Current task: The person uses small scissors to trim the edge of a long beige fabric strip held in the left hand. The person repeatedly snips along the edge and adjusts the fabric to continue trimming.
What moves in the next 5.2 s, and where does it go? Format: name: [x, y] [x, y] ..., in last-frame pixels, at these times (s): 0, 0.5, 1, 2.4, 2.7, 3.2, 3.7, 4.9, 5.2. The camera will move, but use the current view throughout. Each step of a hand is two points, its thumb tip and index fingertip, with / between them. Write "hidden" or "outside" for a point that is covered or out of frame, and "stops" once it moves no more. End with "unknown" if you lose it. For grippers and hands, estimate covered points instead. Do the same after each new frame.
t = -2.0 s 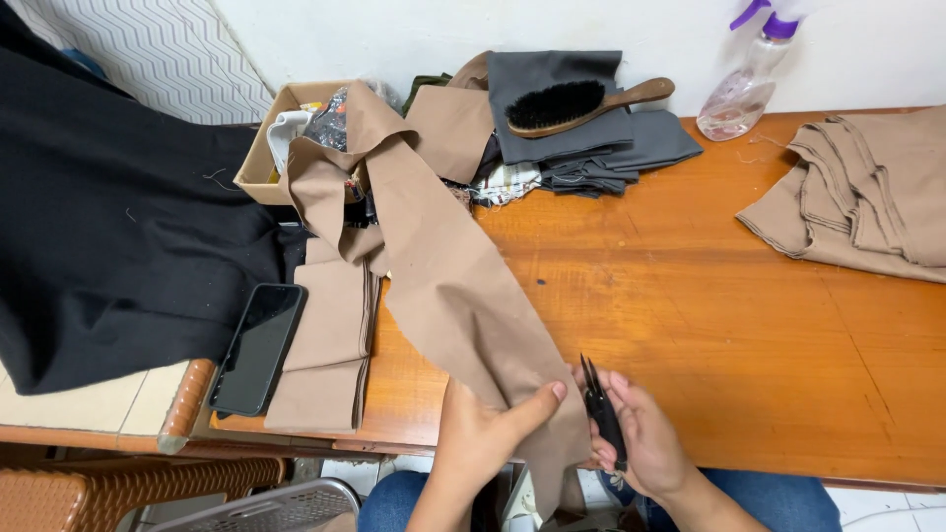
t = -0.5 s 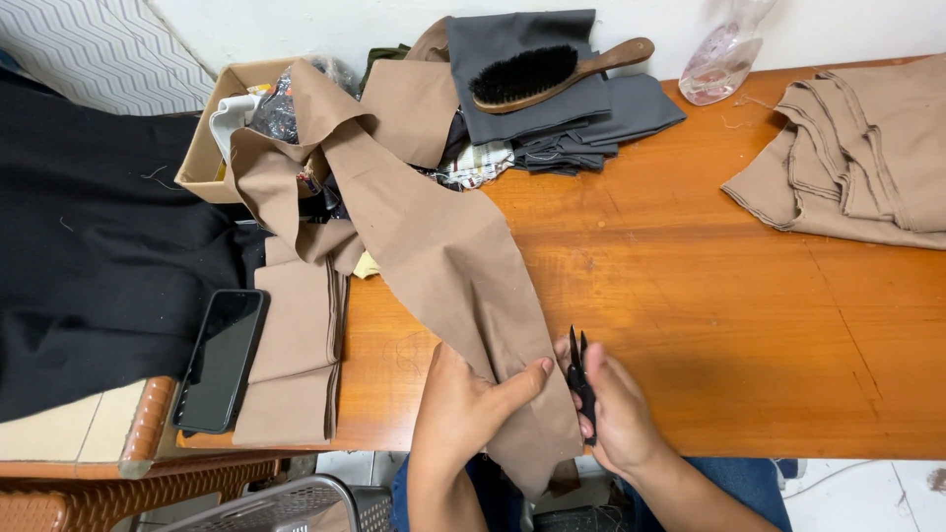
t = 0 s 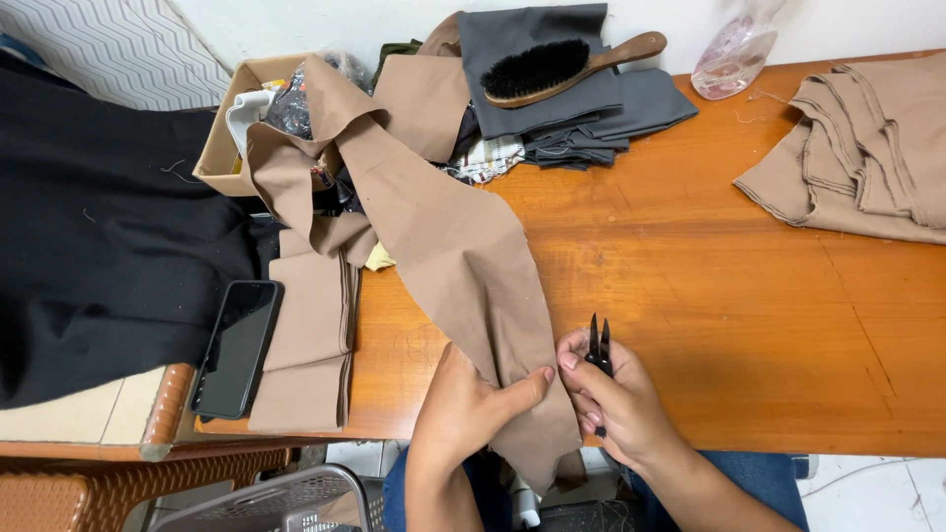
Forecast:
long beige fabric strip: [421, 214] [419, 218] [406, 226] [403, 225] [406, 226] [407, 225] stops
small black scissors: [599, 364] [601, 365] [579, 394] [589, 413] stops
left hand: [545, 371]/[524, 357] [541, 368]/[518, 351] [530, 355]/[514, 337] [544, 349]/[503, 294] [547, 349]/[514, 304] [549, 350]/[515, 301] [550, 348]/[528, 320] [556, 350]/[536, 316] [565, 362]/[539, 324]
right hand: [565, 356]/[564, 365] [565, 358]/[561, 365] [576, 358]/[560, 393] [581, 357]/[530, 384] [581, 355]/[559, 401] [581, 354]/[550, 401] [584, 356]/[557, 388] [587, 355]/[539, 382] [587, 354]/[555, 396]

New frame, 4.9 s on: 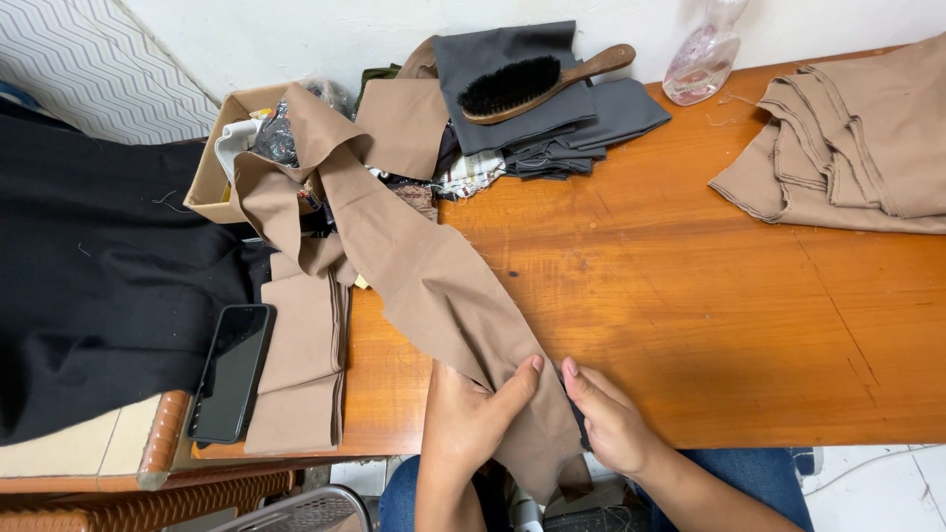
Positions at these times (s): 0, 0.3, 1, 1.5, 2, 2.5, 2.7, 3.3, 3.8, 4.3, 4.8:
long beige fabric strip: [389, 241] [389, 240] [388, 239] [389, 241] [395, 244] [364, 241] [363, 241] [353, 252] [361, 249] [368, 246] [370, 245]
small black scissors: [578, 417] [578, 416] [569, 404] [570, 389] [572, 387] [553, 386] [554, 386] [550, 421] [561, 425] [567, 428] [569, 428]
left hand: [532, 357]/[512, 325] [542, 368]/[515, 332] [535, 366]/[502, 331] [488, 332]/[486, 313] [487, 408]/[496, 337] [465, 393]/[460, 334] [484, 381]/[475, 343] [492, 382]/[355, 353] [517, 375]/[382, 344] [526, 376]/[400, 338] [527, 374]/[406, 335]
right hand: [566, 360]/[522, 389] [567, 359]/[539, 402] [565, 362]/[576, 408] [533, 393]/[566, 403] [534, 380]/[539, 390] [516, 386]/[529, 395] [522, 387]/[525, 390] [541, 371]/[488, 378] [552, 368]/[502, 383] [555, 365]/[500, 378] [558, 362]/[503, 376]

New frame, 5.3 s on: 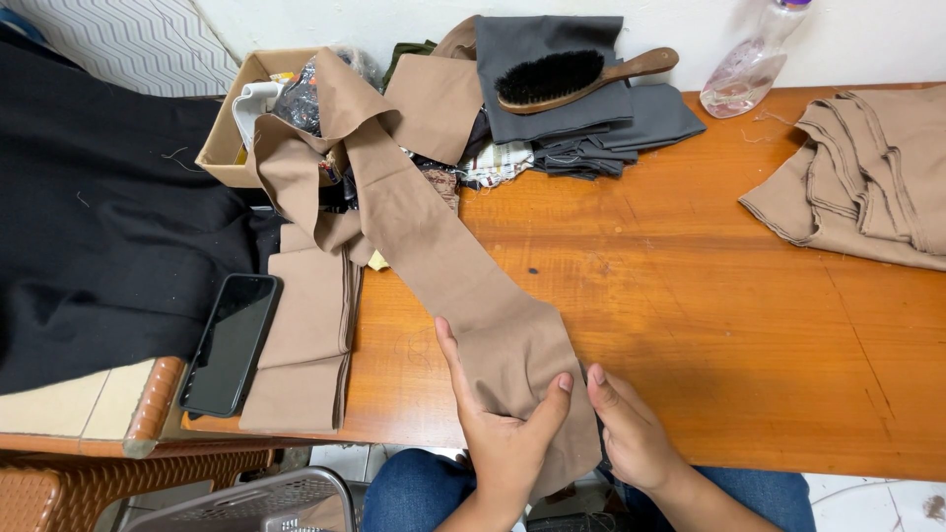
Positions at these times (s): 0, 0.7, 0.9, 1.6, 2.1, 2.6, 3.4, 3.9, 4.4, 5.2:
right hand: [592, 363]/[523, 366] [593, 363]/[522, 367] [598, 364]/[536, 380] [601, 360]/[531, 366] [599, 361]/[534, 365] [599, 360]/[530, 361] [599, 358]/[538, 375] [599, 356]/[531, 362] [598, 357]/[533, 366] [602, 366]/[544, 352]

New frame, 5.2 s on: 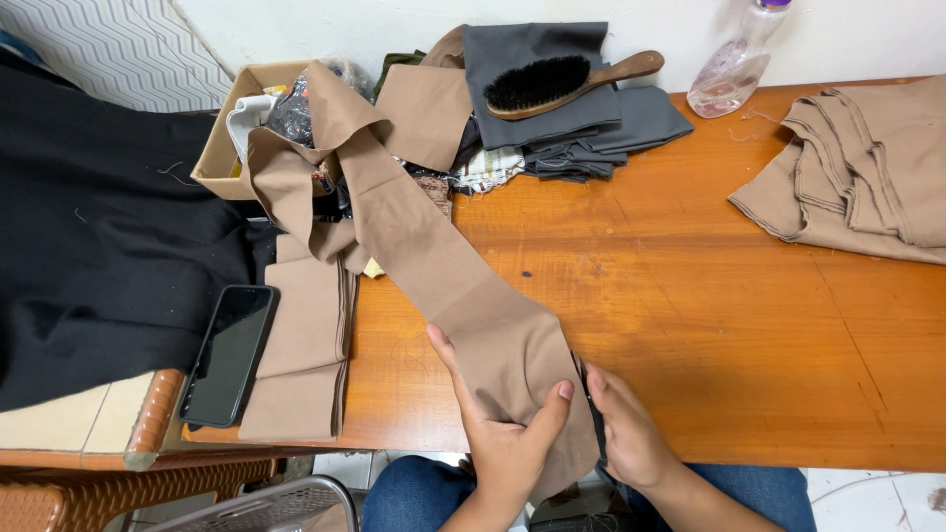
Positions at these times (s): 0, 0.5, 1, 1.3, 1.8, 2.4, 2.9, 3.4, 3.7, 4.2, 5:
long beige fabric strip: [408, 236] [427, 223] [398, 240] [397, 243] [424, 235] [413, 242] [410, 241] [407, 243] [402, 243] [417, 243] [431, 242]
small black scissors: [596, 418] [583, 403] [580, 408] [583, 408] [593, 397] [601, 384] [594, 387] [591, 400] [577, 415] [587, 423] [597, 430]
left hand: [562, 383]/[429, 333] [422, 397]/[448, 312] [405, 402]/[454, 349] [480, 396]/[473, 353] [479, 375]/[494, 356] [533, 397]/[539, 362] [534, 399]/[535, 354] [529, 396]/[517, 373] [525, 386]/[529, 354] [550, 396]/[547, 345] [569, 398]/[566, 347]
right hand: [590, 366]/[534, 353] [561, 409]/[588, 430] [554, 412]/[579, 434] [567, 399]/[570, 426] [558, 392]/[562, 397] [567, 371]/[566, 382] [561, 380]/[561, 388] [590, 365]/[556, 382] [576, 384]/[543, 411] [586, 379]/[551, 419] [593, 363]/[531, 361]

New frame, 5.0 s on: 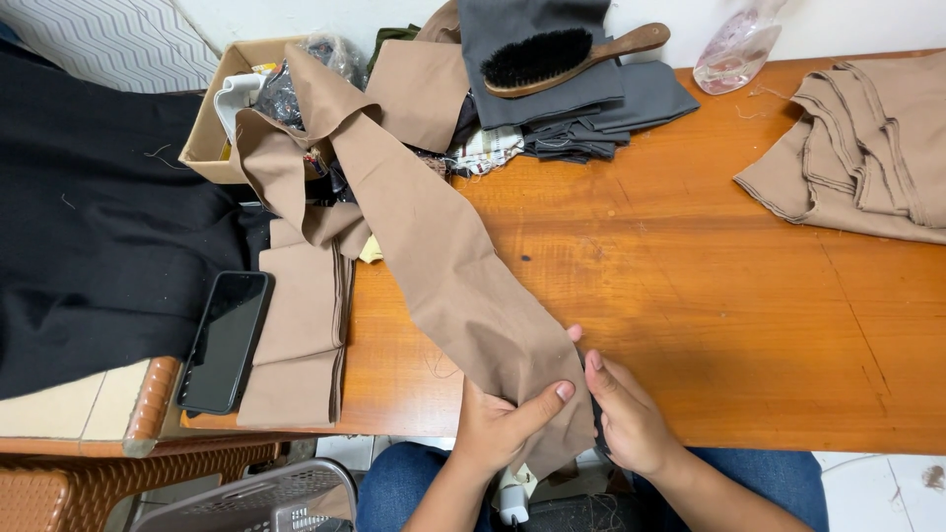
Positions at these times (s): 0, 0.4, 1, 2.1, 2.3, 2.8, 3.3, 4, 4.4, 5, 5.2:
small black scissors: [597, 418] [596, 418] [597, 414] [600, 378] [594, 380] [585, 391] [589, 403] [593, 413] [593, 413] [587, 380] [586, 379]
left hand: [569, 387]/[566, 333] [568, 384]/[568, 334] [569, 387]/[566, 331] [537, 392]/[494, 307] [518, 366]/[517, 314] [535, 362]/[528, 321] [550, 362]/[541, 337] [556, 364]/[550, 347] [560, 367]/[551, 337] [543, 370]/[531, 318] [529, 364]/[516, 312]
right hand: [593, 350]/[530, 347] [591, 352]/[532, 339] [597, 346]/[532, 347] [563, 369]/[585, 383] [558, 374]/[572, 386] [586, 354]/[547, 350] [583, 355]/[530, 336] [579, 351]/[522, 344] [580, 350]/[524, 342] [561, 372]/[566, 389] [559, 371]/[573, 391]

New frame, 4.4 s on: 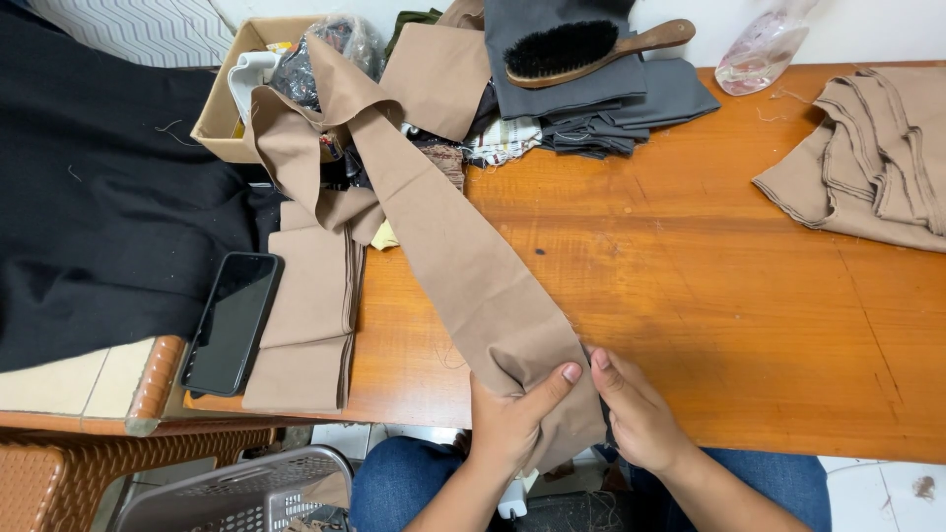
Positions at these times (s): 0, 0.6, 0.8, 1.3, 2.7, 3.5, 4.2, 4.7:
small black scissors: [606, 414] [600, 380] [598, 380] [594, 397] [593, 403] [597, 419] [603, 421] [605, 421]
left hand: [576, 366]/[567, 335] [558, 368]/[546, 315] [543, 362]/[530, 309] [537, 358]/[530, 311] [554, 379]/[570, 348] [569, 384]/[573, 338] [579, 384]/[577, 335] [582, 384]/[580, 337]
right hand: [596, 349]/[536, 339] [574, 371]/[578, 388] [571, 370]/[585, 391] [595, 364]/[545, 376] [594, 368]/[549, 346] [594, 376]/[540, 387] [601, 362]/[537, 346] [602, 360]/[542, 335]

